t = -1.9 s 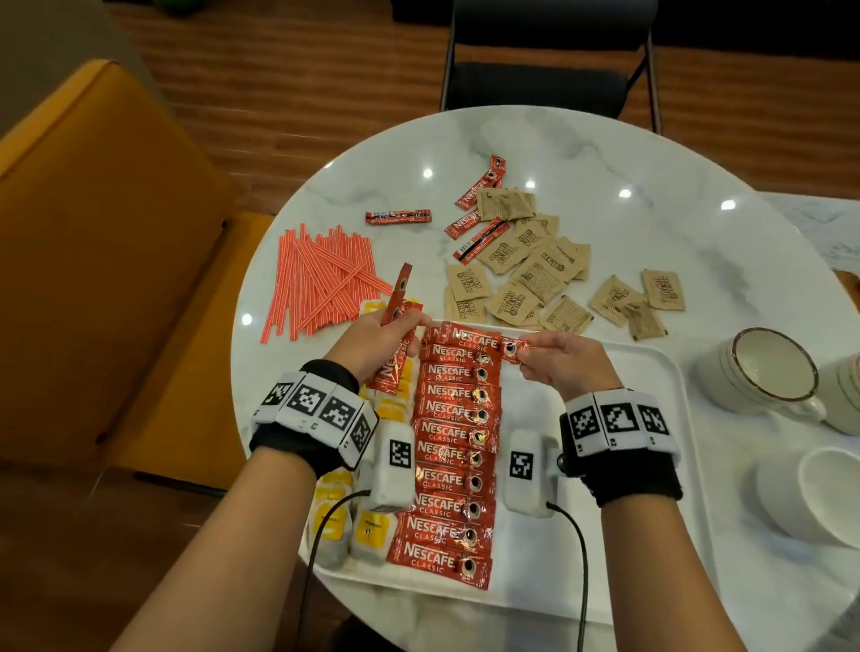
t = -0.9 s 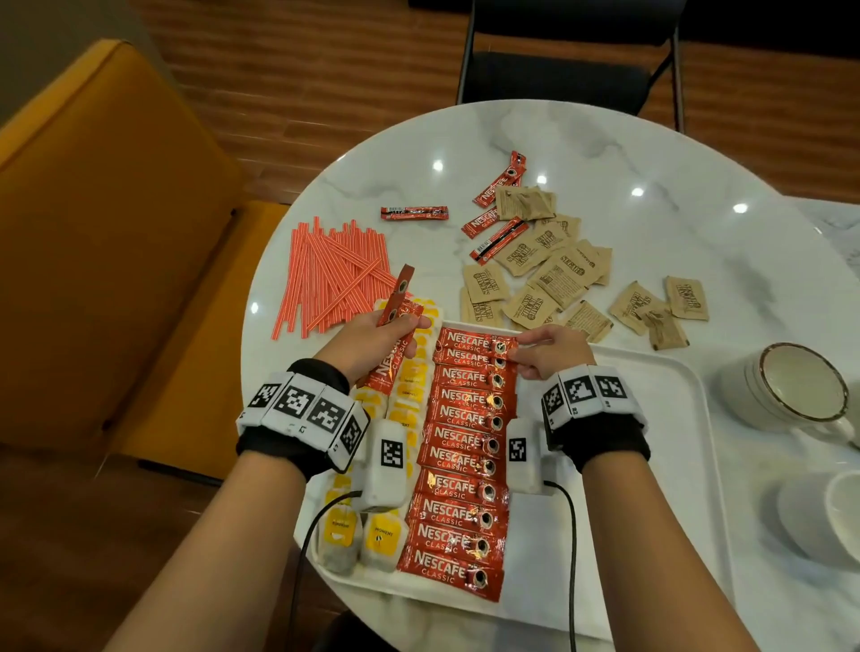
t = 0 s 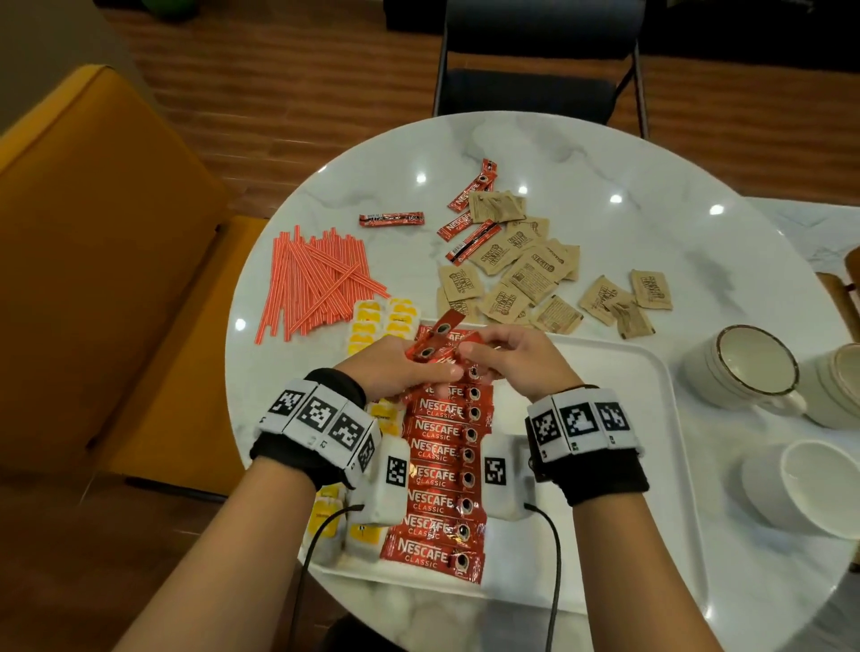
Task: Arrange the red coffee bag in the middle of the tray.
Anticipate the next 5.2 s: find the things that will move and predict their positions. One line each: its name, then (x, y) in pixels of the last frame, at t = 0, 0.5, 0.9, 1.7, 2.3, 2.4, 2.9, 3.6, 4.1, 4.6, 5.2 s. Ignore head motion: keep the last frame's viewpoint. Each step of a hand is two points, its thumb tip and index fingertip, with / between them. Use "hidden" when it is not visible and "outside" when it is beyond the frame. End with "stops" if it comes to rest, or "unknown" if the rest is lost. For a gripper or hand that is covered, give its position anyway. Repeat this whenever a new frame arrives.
red Nescafe coffee sachet: (433, 360) (467, 353) (469, 349) (453, 354) hidden hidden hidden (451, 354) stops
red Nescafe coffee sachet: hidden hidden hidden hidden (437, 362) (444, 361) (456, 364) (482, 358) (454, 371) stops
red Nescafe coffee sachet: (435, 336) (418, 328) (391, 304) (383, 304) hidden hidden hidden (399, 323) (379, 325) (389, 341) (434, 380)
left hand: (462, 368)/(449, 383) (448, 341)/(422, 369) (404, 311)/(411, 324) (383, 306)/(398, 325) (454, 337)/(454, 376) (465, 341)/(464, 379) (479, 337)/(478, 374) (408, 316)/(417, 350) (387, 320)/(397, 352) (385, 330)/(390, 344) (441, 375)/(446, 379)
right hand: (458, 347)/(461, 347) (503, 355)/(499, 346) (503, 358)/(509, 350) (484, 355)/(491, 356) (456, 342)/(458, 322) (464, 344)/(466, 332) (470, 364)/(483, 333) (513, 372)/(515, 363) (483, 373)/(494, 371) (482, 372)/(496, 374) (460, 366)/(459, 347)

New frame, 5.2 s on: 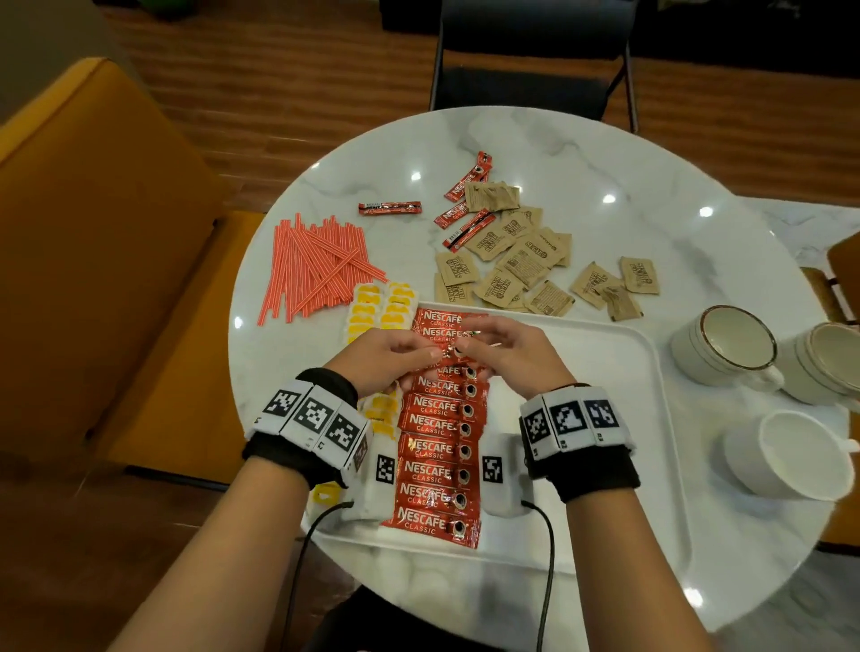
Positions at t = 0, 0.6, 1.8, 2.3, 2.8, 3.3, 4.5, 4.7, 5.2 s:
red Nescafe coffee sachet: (433, 355) (466, 373) (446, 369) stops
red Nescafe coffee sachet: (453, 214) (453, 214) (453, 214) (453, 214) (453, 214) (453, 214) (444, 132) (436, 122) (405, 167)
red Nescafe coffee sachet: (469, 230) (469, 230) (469, 230) (469, 230) (469, 230) (469, 230) (452, 133) (442, 124) (407, 172)
red Nescafe coffee sachet: (390, 208) (390, 208) (390, 208) (390, 208) (390, 208) (390, 208) (430, 177) (418, 167) (398, 180)
left hand: (439, 351)/(444, 354) (432, 360)/(438, 360) (389, 341)/(392, 341) (394, 341)/(396, 342) (428, 256)/(427, 257) (383, 203)/(379, 184) (453, 137)/(447, 175) (443, 136)/(446, 163) (419, 156)/(417, 167)
right hand: (457, 342)/(456, 325) (501, 374)/(505, 356) (481, 376)/(490, 374) (478, 370)/(497, 375) (509, 289)/(509, 290) (482, 230)/(462, 202) (429, 167)/(438, 167) (422, 162)/(425, 157) (463, 170)/(479, 158)

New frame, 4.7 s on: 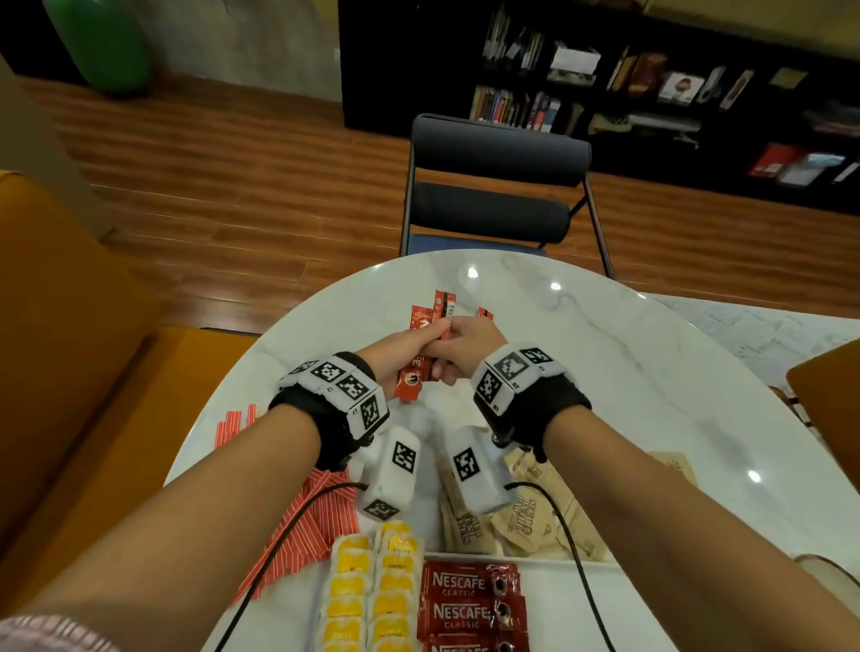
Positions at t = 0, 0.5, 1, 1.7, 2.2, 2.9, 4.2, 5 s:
red Nescafe coffee sachet: (484, 315) (482, 321) (432, 324) (455, 492) (594, 628) outside outside outside
red Nescafe coffee sachet: hidden (458, 345) (420, 319) (455, 502) hidden hidden hidden hidden
red Nescafe coffee sachet: (441, 309) (399, 353) (340, 346) hidden hidden hidden hidden hidden
red Nescafe coffee sachet: (449, 312) (402, 360) (346, 348) hidden hidden hidden hidden hidden
red Nescafe coffee sachet: (415, 354) (387, 362) (334, 357) (414, 483) outside outside outside outside
left hand: (448, 320)/(453, 358) (415, 337)/(413, 352) (375, 358)/(352, 366) (485, 486)/(454, 516) outside outside outside outside
right hand: (421, 350)/(427, 350) (463, 343)/(478, 323) (441, 347)/(451, 353) (435, 525)/(440, 567) outside outside outside outside

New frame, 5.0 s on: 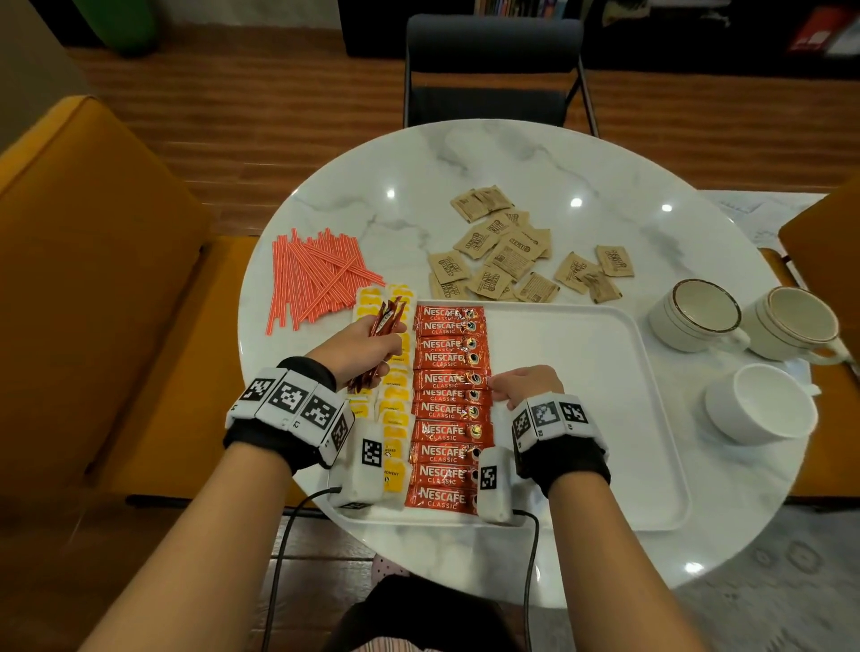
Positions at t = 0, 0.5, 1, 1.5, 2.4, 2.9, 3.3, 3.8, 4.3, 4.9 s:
red Nescafe coffee sachet: hidden (447, 365) (460, 368) (471, 393) (452, 394) stops
red Nescafe coffee sachet: hidden hidden hidden hidden hidden hidden (450, 364) (481, 374) (465, 370) (487, 404)
red Nescafe coffee sachet: (382, 329) (424, 346) (421, 345) (387, 340) (375, 340) (384, 343) (415, 358) (417, 342) (443, 340) (421, 351)
left hand: (397, 345)/(408, 331) (461, 366)/(463, 369) (454, 369)/(439, 385) (416, 350)/(399, 357) (403, 352)/(385, 360) (399, 359)/(408, 354) (453, 368)/(452, 364) (456, 356)/(441, 364) (479, 352)/(459, 367) (449, 353)/(444, 368)
right hand: (491, 383)/(495, 388) (465, 347)/(467, 333) (498, 366)/(497, 361) (510, 396)/(506, 393) (482, 390)/(494, 392) (483, 389)/(499, 393) (478, 353)/(478, 343) (498, 379)/(499, 375) (468, 381)/(476, 382) (514, 410)/(524, 402)

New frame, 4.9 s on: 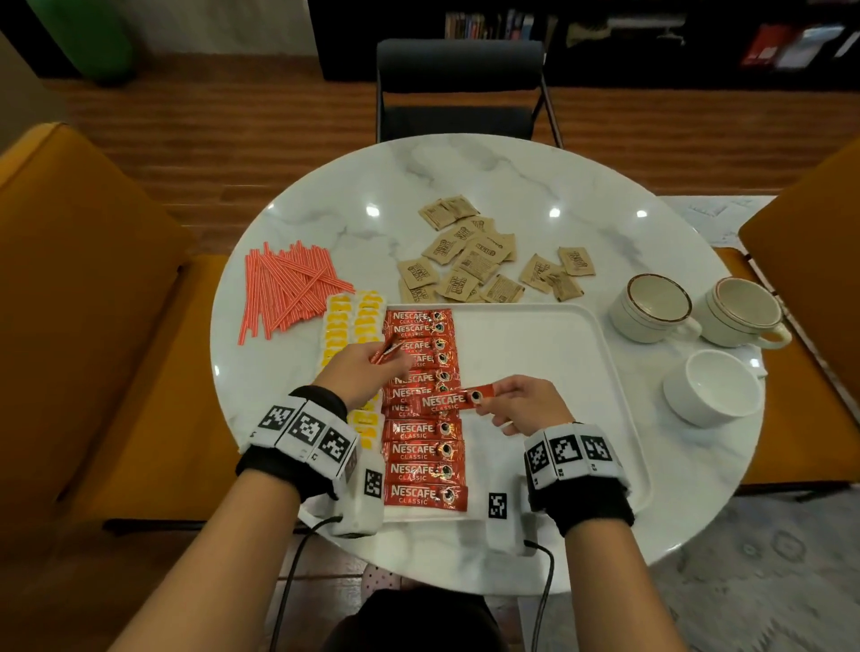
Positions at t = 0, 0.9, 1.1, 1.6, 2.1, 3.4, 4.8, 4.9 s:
red Nescafe coffee sachet: (453, 399) (423, 412) stops
red Nescafe coffee sachet: hidden hidden hidden (395, 369) (450, 390) (448, 425) (423, 432) (423, 432)
red Nescafe coffee sachet: (387, 351) (362, 353) (374, 358) (398, 364) (418, 369) (394, 375) (397, 376) (408, 380)
left hand: (414, 352)/(410, 366) (389, 351)/(386, 364) (396, 360)/(394, 370) (410, 374)/(415, 386) (449, 387)/(442, 396) (418, 382)/(411, 392) (406, 378)/(415, 394) (418, 384)/(425, 398)
right hand: (480, 405)/(489, 396) (462, 409)/(465, 414) (459, 408)/(465, 414) (455, 382)/(466, 389) (464, 384)/(471, 388) (476, 427)/(479, 427) (452, 406)/(465, 408) (444, 395)/(453, 377)

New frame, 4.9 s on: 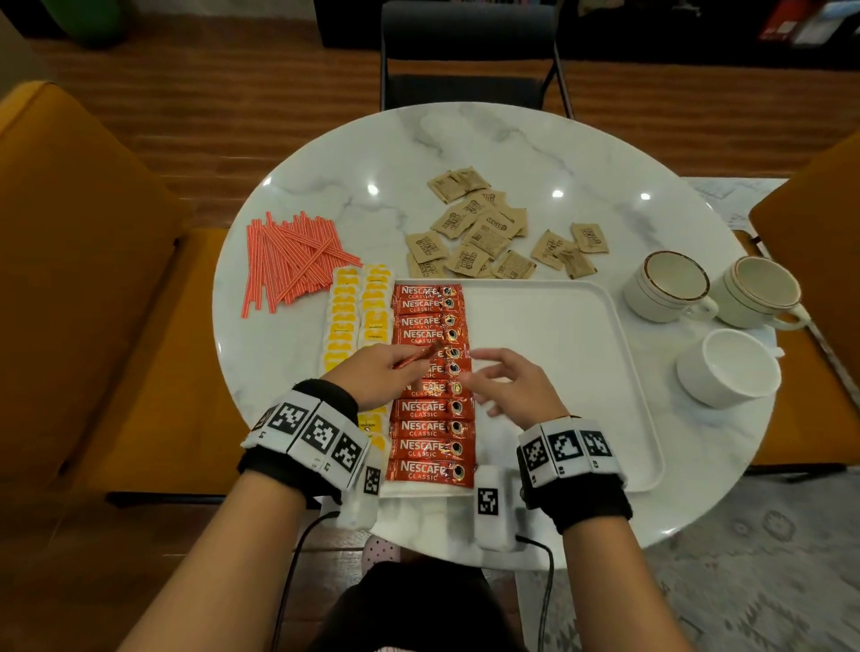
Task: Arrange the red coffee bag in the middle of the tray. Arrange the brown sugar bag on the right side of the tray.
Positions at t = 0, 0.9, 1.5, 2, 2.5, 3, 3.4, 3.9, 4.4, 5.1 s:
red Nescafe coffee sachet: (419, 355) (454, 374) (446, 428) (439, 424) (435, 430) (434, 435) (434, 435) hidden hidden hidden
left hand: (430, 359)/(436, 373) (444, 379)/(449, 362) (422, 372)/(423, 366) (413, 366)/(413, 362) (412, 365)/(414, 364) (425, 344)/(423, 341) (431, 252)/(423, 259) (433, 222)/(394, 222) (463, 245)/(444, 224) (472, 234)/(468, 228)
right hand: (456, 370)/(464, 353) (486, 378)/(489, 360) (479, 427)/(486, 422) (476, 422)/(478, 428) (471, 425)/(486, 433) (484, 384)/(499, 393) (509, 306)/(534, 286) (481, 247)/(509, 199) (503, 225)/(497, 184) (473, 222)/(480, 215)

